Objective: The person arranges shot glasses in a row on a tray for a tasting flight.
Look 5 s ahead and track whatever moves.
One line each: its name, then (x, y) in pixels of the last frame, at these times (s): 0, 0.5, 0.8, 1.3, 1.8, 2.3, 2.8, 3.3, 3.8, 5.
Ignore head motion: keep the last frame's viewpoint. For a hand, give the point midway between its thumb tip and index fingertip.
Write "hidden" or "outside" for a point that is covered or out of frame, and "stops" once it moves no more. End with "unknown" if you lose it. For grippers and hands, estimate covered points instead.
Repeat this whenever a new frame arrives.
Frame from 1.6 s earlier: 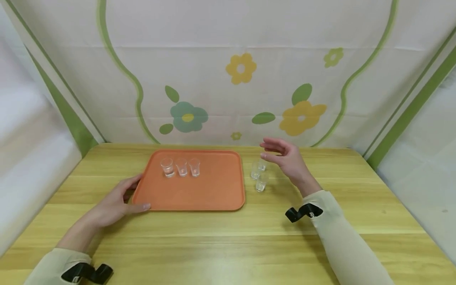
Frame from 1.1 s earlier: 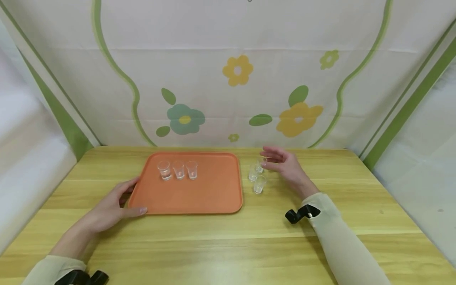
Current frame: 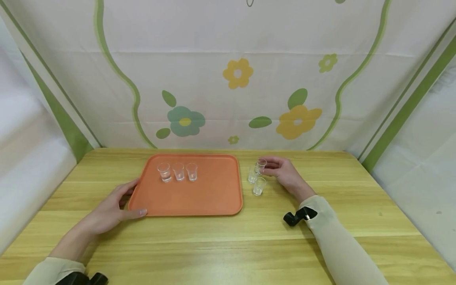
clear shot glass: (260, 167) (260, 167) (260, 167) (260, 167) (260, 166) (261, 167) (261, 167) (260, 167) (263, 161) (223, 155)
right hand: (260, 165) (260, 167) (260, 166) (259, 167) (259, 167) (259, 168) (259, 168) (260, 167) (261, 160) (219, 154)

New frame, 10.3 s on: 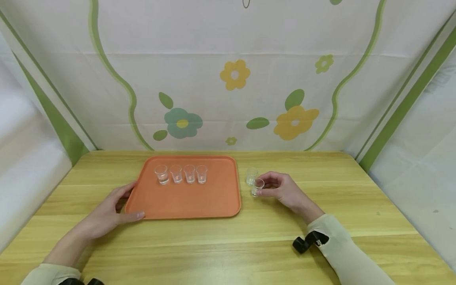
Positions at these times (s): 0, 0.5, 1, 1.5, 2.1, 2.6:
clear shot glass: (257, 188) (258, 188) (256, 188) (246, 190) (231, 187) (224, 180)
right hand: (256, 189) (256, 189) (255, 186) (244, 189) (229, 186) (220, 179)

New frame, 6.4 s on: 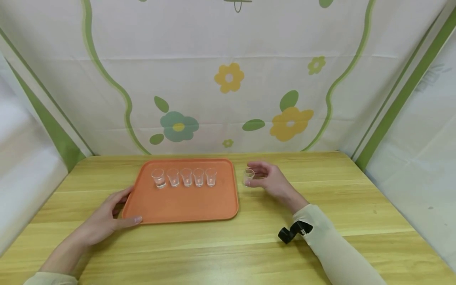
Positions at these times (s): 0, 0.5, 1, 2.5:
clear shot glass: (248, 177) (249, 177) (249, 178) (232, 176)
right hand: (247, 174) (246, 178) (247, 177) (229, 176)

